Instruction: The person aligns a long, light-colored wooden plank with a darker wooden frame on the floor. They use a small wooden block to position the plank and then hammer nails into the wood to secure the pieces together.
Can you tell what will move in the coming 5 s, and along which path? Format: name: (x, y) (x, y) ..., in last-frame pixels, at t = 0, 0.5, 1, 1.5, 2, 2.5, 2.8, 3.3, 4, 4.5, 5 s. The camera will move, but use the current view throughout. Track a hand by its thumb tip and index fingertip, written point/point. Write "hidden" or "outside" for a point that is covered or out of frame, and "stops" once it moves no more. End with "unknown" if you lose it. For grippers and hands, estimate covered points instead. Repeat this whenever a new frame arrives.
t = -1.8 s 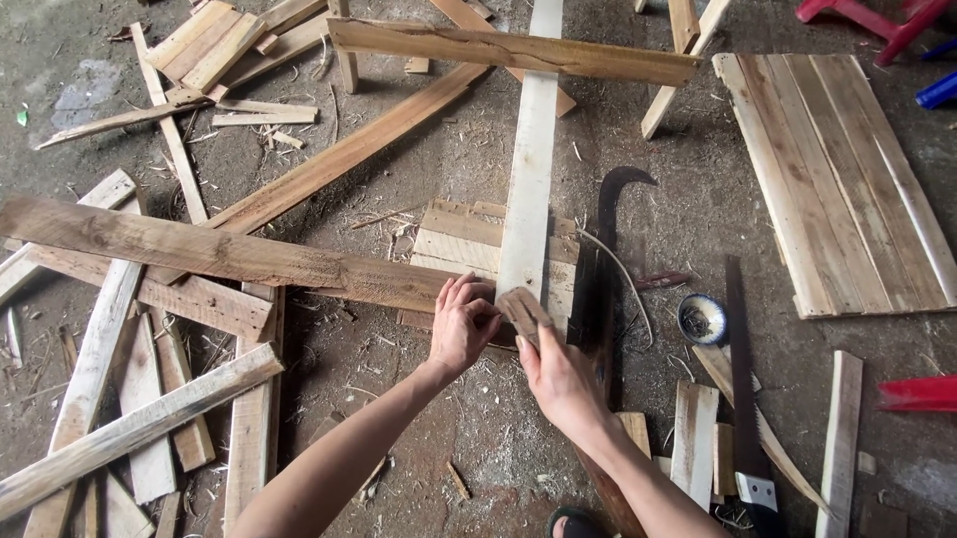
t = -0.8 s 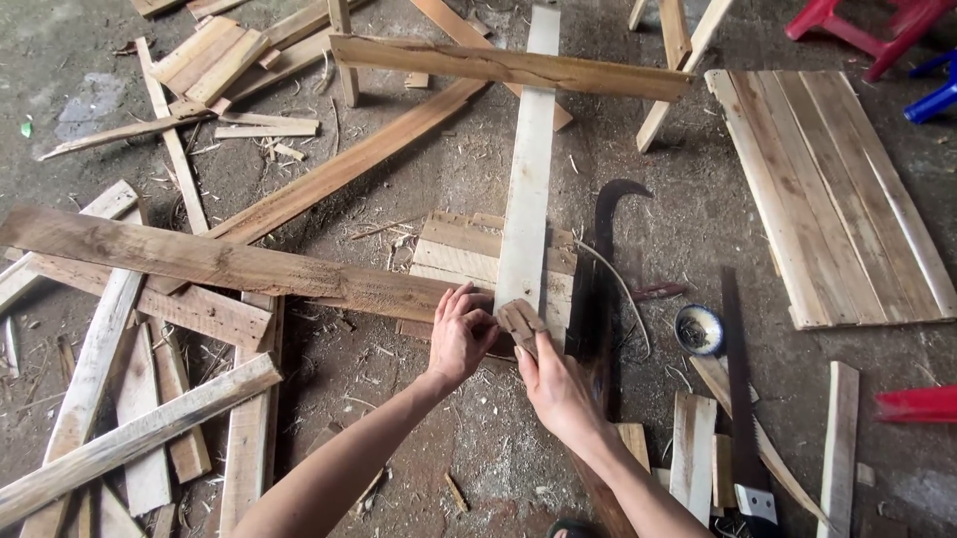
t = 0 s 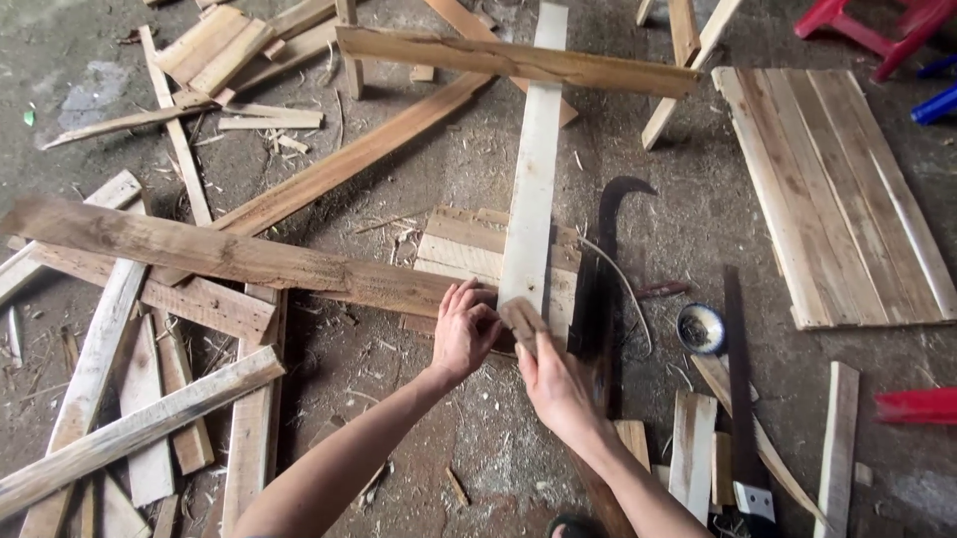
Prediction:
rusty claw hammer: (525, 324) (536, 322) (535, 325) (539, 329) (536, 329) (549, 299) (530, 311) (535, 312) (540, 317) (540, 311) (546, 312)
left hand: (504, 325)/(499, 319) (501, 325)/(498, 319) (503, 324)/(499, 318) (491, 323)/(487, 315) (492, 326)/(489, 319) (487, 329)/(491, 323) (497, 341)/(490, 328) (496, 342)/(486, 328) (525, 240)/(505, 224) (543, 223)/(512, 202) (500, 225)/(518, 208)
right hand: (526, 349)/(529, 335) (532, 346)/(531, 349) (522, 352)/(535, 341) (524, 355)/(540, 340) (524, 359)/(539, 343) (537, 331)/(534, 325) (527, 345)/(528, 323) (522, 348)/(537, 338) (525, 352)/(538, 349) (532, 348)/(542, 336) (539, 343)/(542, 334)

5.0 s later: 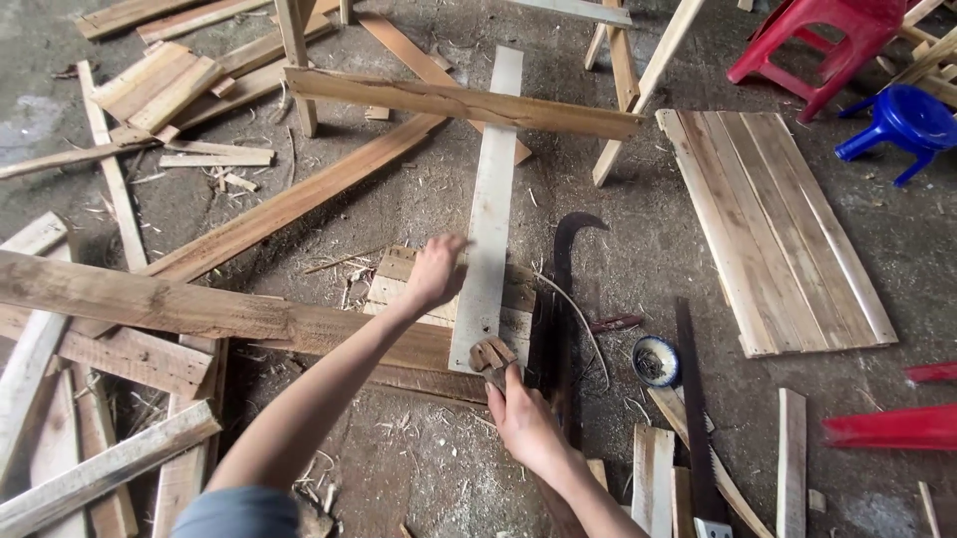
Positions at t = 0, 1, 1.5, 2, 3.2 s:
long pale wooden plank: (492, 203) (500, 233) (495, 231) (485, 222) (479, 227)
long brown wooden plank: (209, 314) (209, 314) (209, 314) (225, 316) (238, 312)
rusty claw hammer: (495, 363) (645, 492) outside hidden hidden
left hand: (453, 268)/(471, 250) (460, 332)/(476, 324) (459, 329)/(474, 315) (461, 326)/(476, 314) (201, 314)/(195, 317)
right hand: (492, 392)/(496, 382) (640, 511)/(649, 504) (575, 390)/(560, 382) (500, 311)/(503, 328) (501, 315)/(495, 323)

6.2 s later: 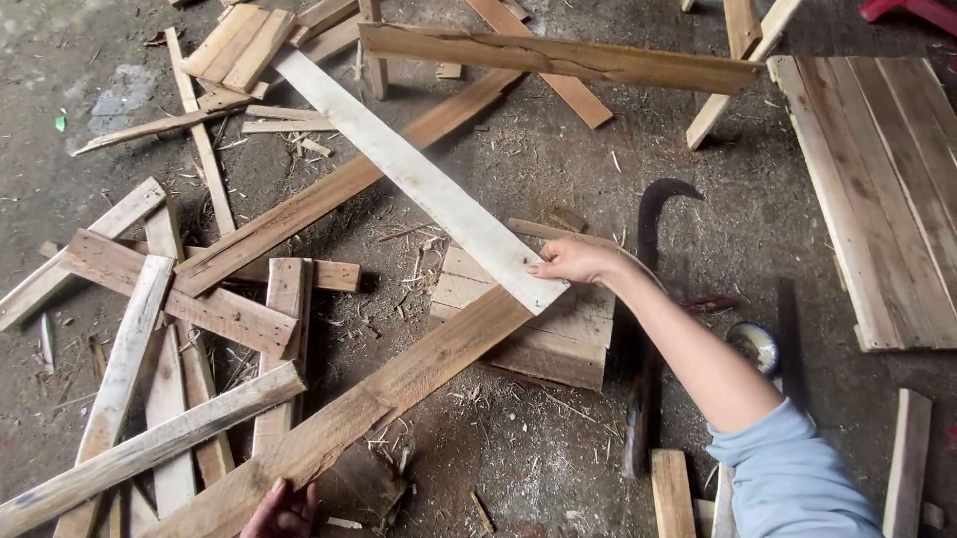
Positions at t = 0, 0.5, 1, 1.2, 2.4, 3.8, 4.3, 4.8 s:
long pale wooden plank: (419, 179) (417, 174) (417, 174) (415, 166) (416, 152) (405, 161) stops
long brown wooden plank: (351, 415) (350, 422) (339, 428) (345, 416) (394, 382) (320, 426) (319, 437) (317, 433)
right hand: (529, 276)/(543, 257) (521, 281)/(533, 278) (522, 283)/(530, 275) (521, 279)/(537, 278) (524, 290)/(541, 289) stops

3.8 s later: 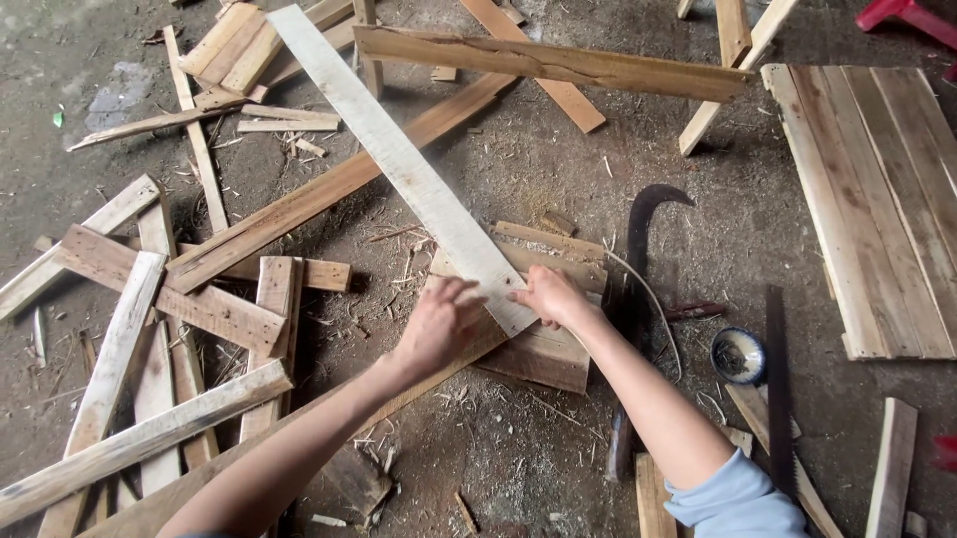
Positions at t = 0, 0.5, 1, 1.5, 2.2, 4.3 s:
left hand: (476, 326)/(485, 302) (515, 346)/(488, 307) (497, 321)/(481, 294) (491, 321)/(475, 271) (493, 324)/(475, 268) (505, 322)/(478, 268)
right hand: (509, 297)/(531, 300) (512, 296)/(534, 299) (510, 294)/(533, 299) (514, 298)/(531, 305) (638, 375)/(637, 374) outside/(746, 516)

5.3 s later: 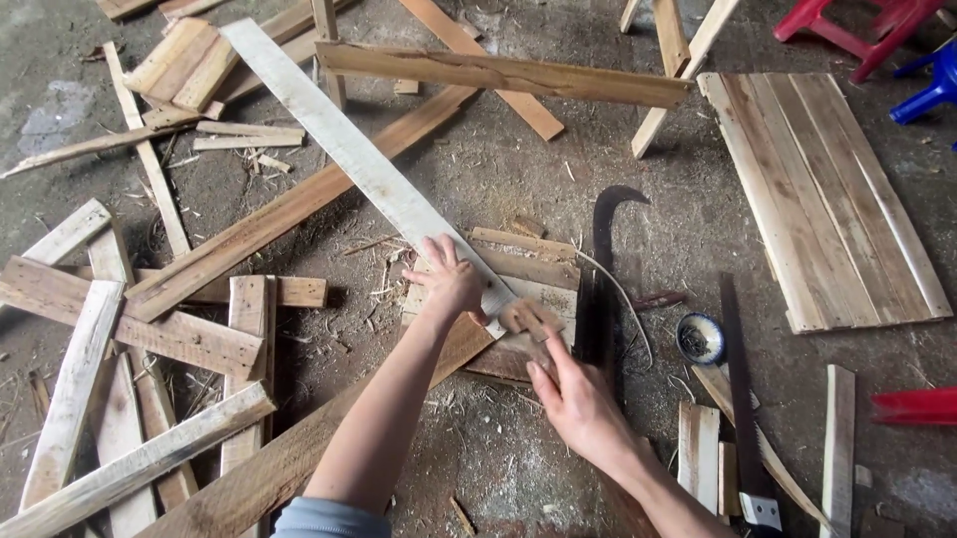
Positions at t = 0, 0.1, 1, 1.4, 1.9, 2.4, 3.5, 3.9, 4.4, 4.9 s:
long pale wooden plank: (363, 167) (363, 166) (369, 168) (369, 174) (366, 166) (371, 174) (389, 192) (393, 198) (394, 186) (396, 187)
long brown wooden plank: (307, 441) (308, 441) (310, 444) (307, 453) (301, 450) (303, 452) (278, 480) (300, 468) (337, 428) (363, 410)
rusty claw hammer: (532, 327) (552, 326) (577, 322) (552, 325) (561, 319) (522, 334) hidden hidden outside outside
left hand: (492, 324)/(467, 279) (492, 324)/(466, 269) (494, 328)/(472, 259) (494, 327)/(471, 262) (493, 328)/(471, 268) (492, 329)/(470, 269) (488, 329)/(459, 276) (481, 313)/(448, 267) (472, 314)/(462, 308) (474, 312)/(469, 308)
right hand: (536, 371)/(544, 318) (553, 371)/(548, 362) (570, 365)/(567, 340) (545, 364)/(541, 338) (550, 360)/(550, 328) (528, 374)/(538, 313) unknown

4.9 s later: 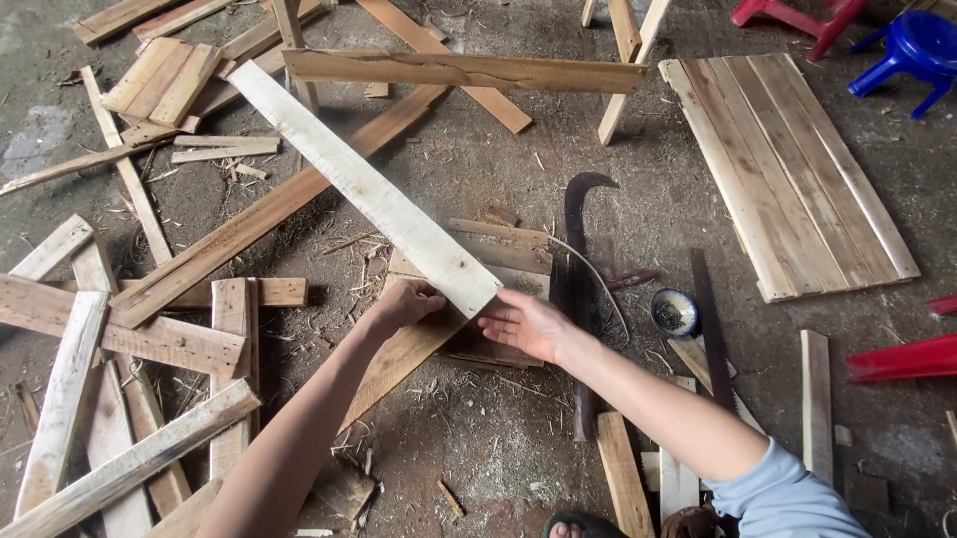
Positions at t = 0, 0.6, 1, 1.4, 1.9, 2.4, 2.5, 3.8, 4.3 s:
long pale wooden plank: (363, 184) (362, 184) (363, 190) (365, 194) (366, 191) (358, 190) (356, 187) (339, 195) (343, 188)
long brown wooden plank: (344, 400) (340, 408) (339, 409) (338, 411) (335, 416) (343, 422) (344, 422) (367, 446) (375, 428)
left hand: (449, 301)/(446, 298) (449, 303)/(444, 297) (453, 303)/(447, 295) (440, 291)/(433, 291) (445, 298)/(437, 297) (455, 302)/(446, 305) (454, 303)/(444, 307) (461, 355)/(474, 307) (458, 351)/(488, 308)
right hand: (496, 291)/(494, 297) (492, 277)/(502, 283) (498, 279)/(501, 283) (503, 284)/(504, 286) (509, 292)/(506, 292) (513, 300)/(513, 299) (512, 300)/(518, 298) (510, 303)/(521, 310) (513, 304)/(520, 310)

